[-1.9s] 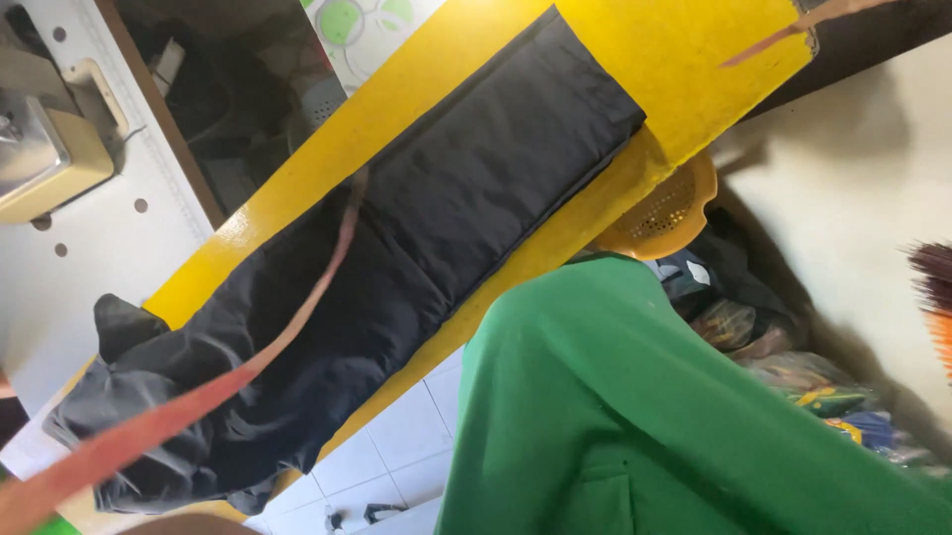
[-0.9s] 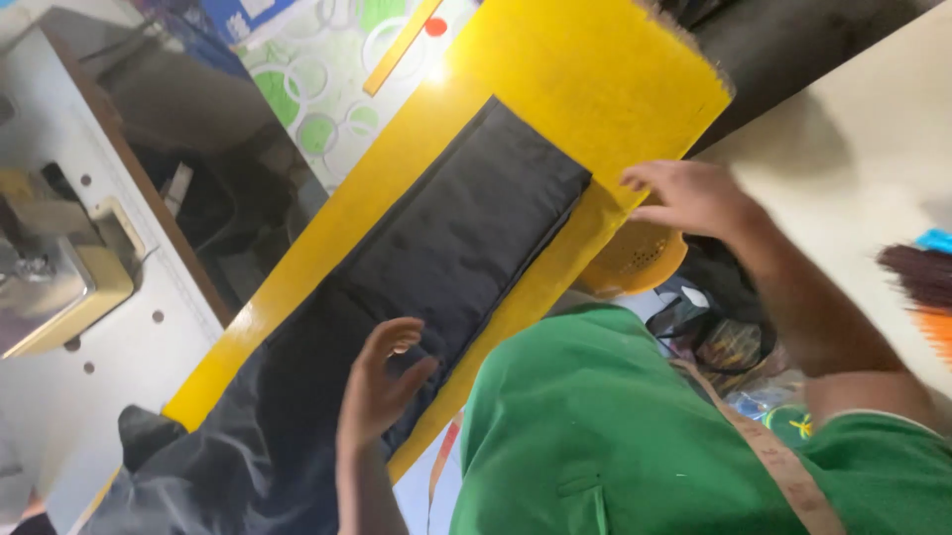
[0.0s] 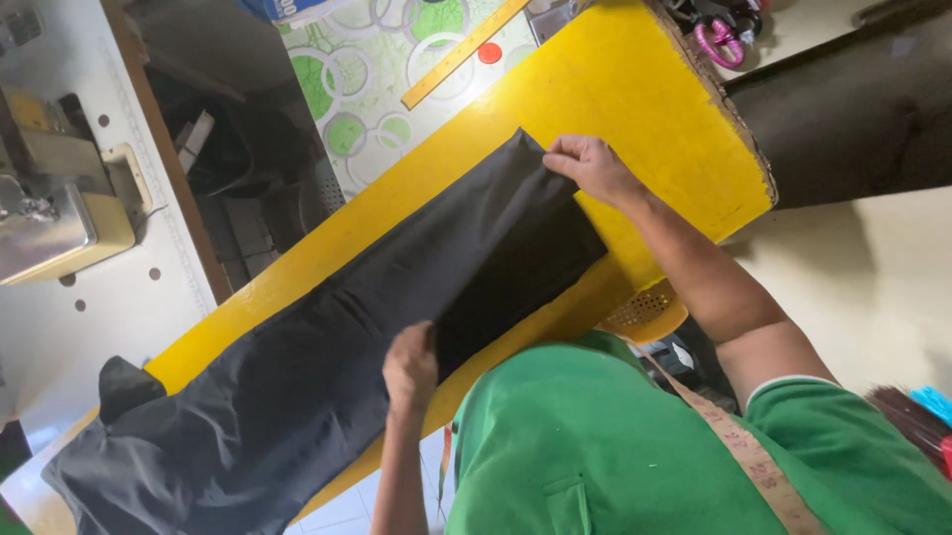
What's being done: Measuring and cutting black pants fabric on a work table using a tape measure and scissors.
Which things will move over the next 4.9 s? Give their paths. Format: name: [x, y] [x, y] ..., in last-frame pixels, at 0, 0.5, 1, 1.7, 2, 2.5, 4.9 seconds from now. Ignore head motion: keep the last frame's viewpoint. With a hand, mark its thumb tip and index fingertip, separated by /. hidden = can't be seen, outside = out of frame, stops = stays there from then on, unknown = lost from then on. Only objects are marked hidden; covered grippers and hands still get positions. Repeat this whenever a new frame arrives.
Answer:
black pants: [335, 357] [328, 364] [320, 377] [293, 399] [284, 410] [289, 395] [250, 471]
left hand: [431, 334]/[431, 325] [391, 292]/[377, 274] [468, 343]/[458, 327] [368, 302]/[340, 284] [343, 298]/[322, 279] [338, 291]/[325, 287] [429, 299]/[410, 279]
right hand: [539, 158]/[542, 170] [514, 207]/[512, 186] [551, 158]/[543, 135] [552, 173]/[551, 169] [561, 221]/[556, 211] [544, 172]/[542, 166] [646, 189]/[644, 180]

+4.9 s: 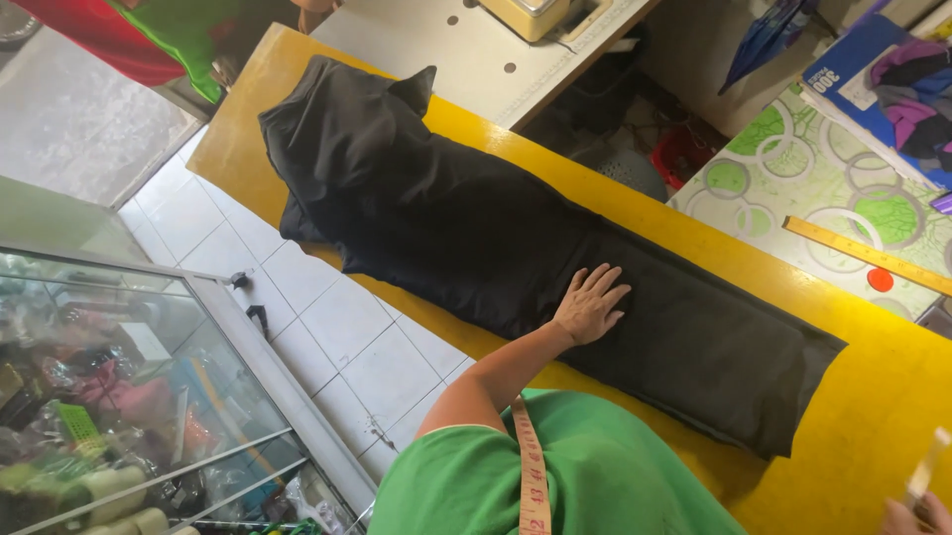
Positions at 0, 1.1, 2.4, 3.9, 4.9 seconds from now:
black pants: [513, 253] [513, 253] [608, 278] [661, 304] [682, 261]
scissors with black and pink handles: [925, 473] [580, 333] [671, 338] [779, 338] [827, 263]
left hand: [618, 314]/[628, 289] [562, 388]/[587, 359] [650, 379]/[663, 340] [794, 398]/[786, 351] [831, 313]/[833, 273]
right hand: [864, 487]/[870, 481] [588, 332]/[589, 307] [880, 415]/[923, 417] [848, 367]/[846, 361] [853, 312]/[847, 316]

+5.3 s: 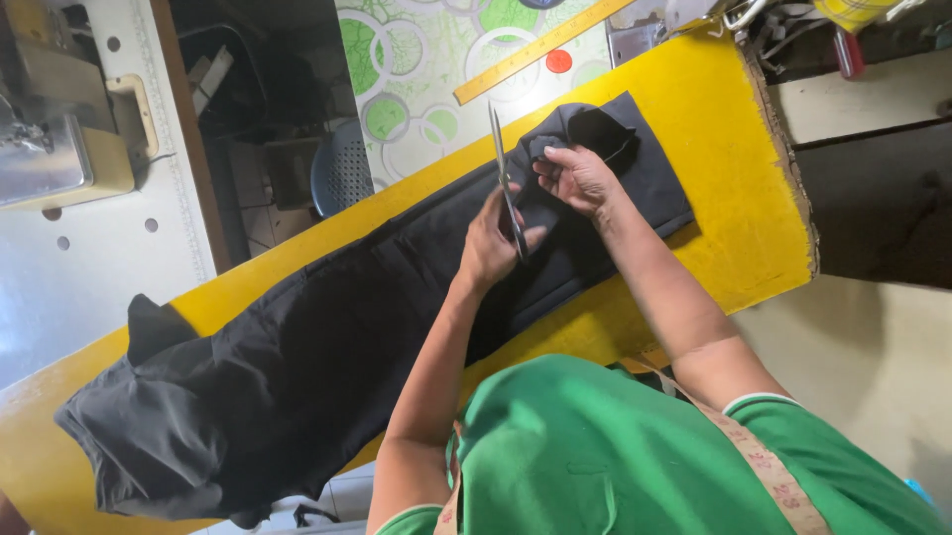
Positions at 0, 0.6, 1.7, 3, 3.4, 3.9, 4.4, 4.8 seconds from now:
scissors with black and pink handles: [506, 186] [556, 238] [452, 261] [502, 245] stops
left hand: [544, 232]/[517, 189] [579, 295]/[564, 257] [494, 289]/[450, 250] [541, 289]/[530, 260] [551, 290]/[541, 261] [548, 292]/[544, 261] [546, 303]/[544, 260] [545, 303]/[543, 261]
right hand: [543, 150]/[548, 145] [557, 164]/[566, 153] [613, 161]/[593, 146] [495, 175]/[493, 177] [502, 198]/[512, 192] [496, 206]/[509, 186] stops

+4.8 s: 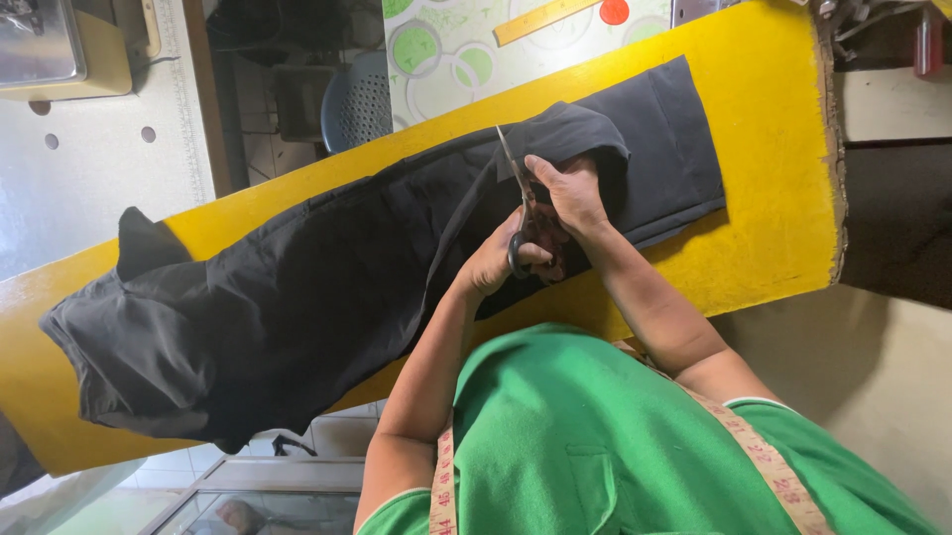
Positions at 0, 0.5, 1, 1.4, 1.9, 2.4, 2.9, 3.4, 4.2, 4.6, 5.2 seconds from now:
scissors with black and pink handles: [525, 201] [525, 199] [531, 202] [533, 204] [532, 203] [531, 205] [531, 206] [531, 205] [531, 204] [528, 206] [510, 226]
left hand: [561, 269]/[563, 225] [562, 257]/[564, 219] [568, 271]/[571, 222] [565, 273]/[566, 227] [568, 274]/[570, 225] [563, 269]/[568, 224] [562, 271]/[566, 226] [561, 267]/[563, 231] [555, 263]/[562, 224] [544, 262]/[559, 221] [530, 294]/[536, 244]
right hand: [528, 163]/[542, 141] [524, 168]/[539, 143] [528, 167]/[542, 143] [532, 166]/[546, 149] [536, 181]/[548, 159] [542, 185]/[553, 161] [545, 183]/[557, 161] [542, 185]/[553, 169] [537, 182]/[545, 169] [539, 168]/[547, 159] [537, 124]/[543, 126]

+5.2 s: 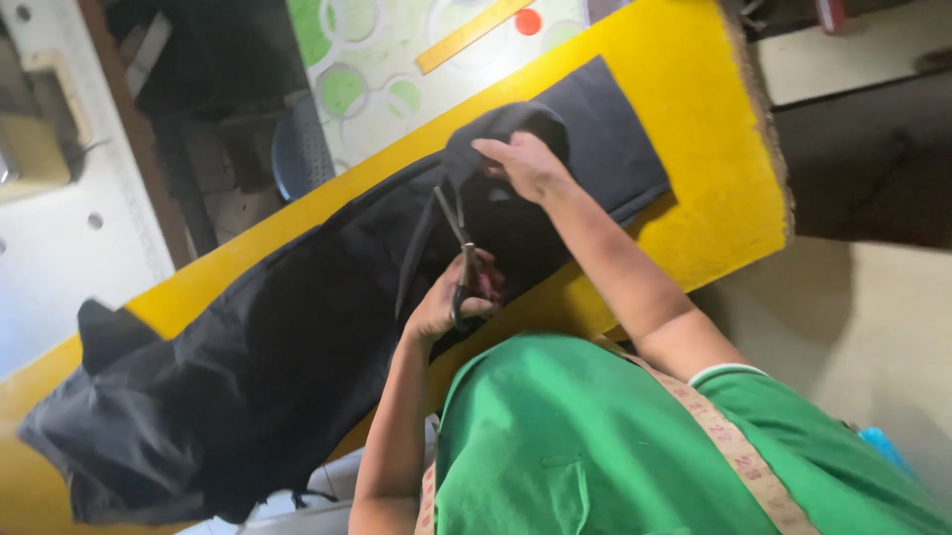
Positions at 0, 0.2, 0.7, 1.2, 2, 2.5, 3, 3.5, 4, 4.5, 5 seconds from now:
black pants: [335, 305] [353, 294] [358, 292] [348, 307] [335, 312] [331, 314] [330, 308] [327, 311] stops
scissors with black and pink handles: [467, 250] [465, 236] [448, 231] [393, 231] [456, 257] [509, 254] [504, 253] [507, 247] [505, 274] [453, 232] [418, 208]
left hand: [499, 313]/[496, 261] [499, 293]/[491, 244] [482, 271]/[470, 228] [413, 265]/[414, 220] [512, 313]/[491, 259] [548, 314]/[538, 276] [551, 307]/[539, 275] [549, 303]/[538, 261] [528, 335]/[521, 287] [505, 268]/[466, 235] [444, 216]/[427, 198]
right hand: [473, 147]/[481, 147] [477, 127]/[491, 89] [664, 197]/[667, 169] [660, 203]/[656, 189] [510, 177]/[502, 168] [489, 164]/[480, 162] [494, 190]/[490, 184] [488, 193]/[494, 194] [509, 170]/[511, 164] [473, 200]/[509, 181] [578, 182]/[573, 163]

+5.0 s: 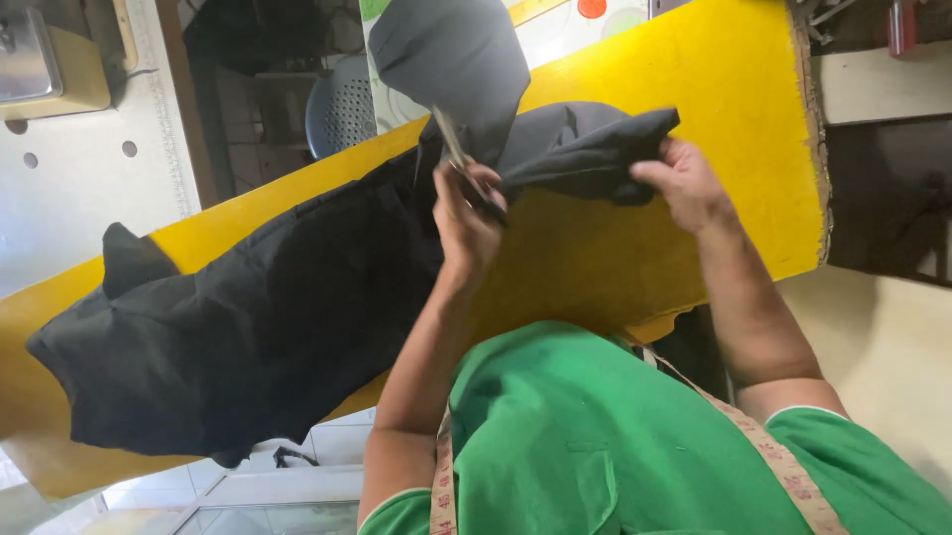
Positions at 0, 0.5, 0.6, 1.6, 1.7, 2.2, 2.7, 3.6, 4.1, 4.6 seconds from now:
scissors with black and pink handles: [463, 171] [401, 126] [390, 143] [508, 226] [508, 225] [511, 215] [513, 214] stops
left hand: [486, 183]/[473, 161] [455, 164]/[418, 132] [457, 184]/[417, 153] [531, 281]/[513, 248] [535, 278]/[513, 245] [541, 274]/[514, 236] [541, 275]/[516, 235] [544, 269]/[512, 222] stops
right hand: [625, 168]/[622, 148] [512, 155]/[497, 149] [511, 141]/[495, 138] [516, 167]/[516, 148] [515, 168]/[517, 149] [515, 167]/[520, 150] [514, 179]/[519, 163] [517, 190]/[518, 172] [519, 184]/[520, 166] [516, 177]/[521, 160]

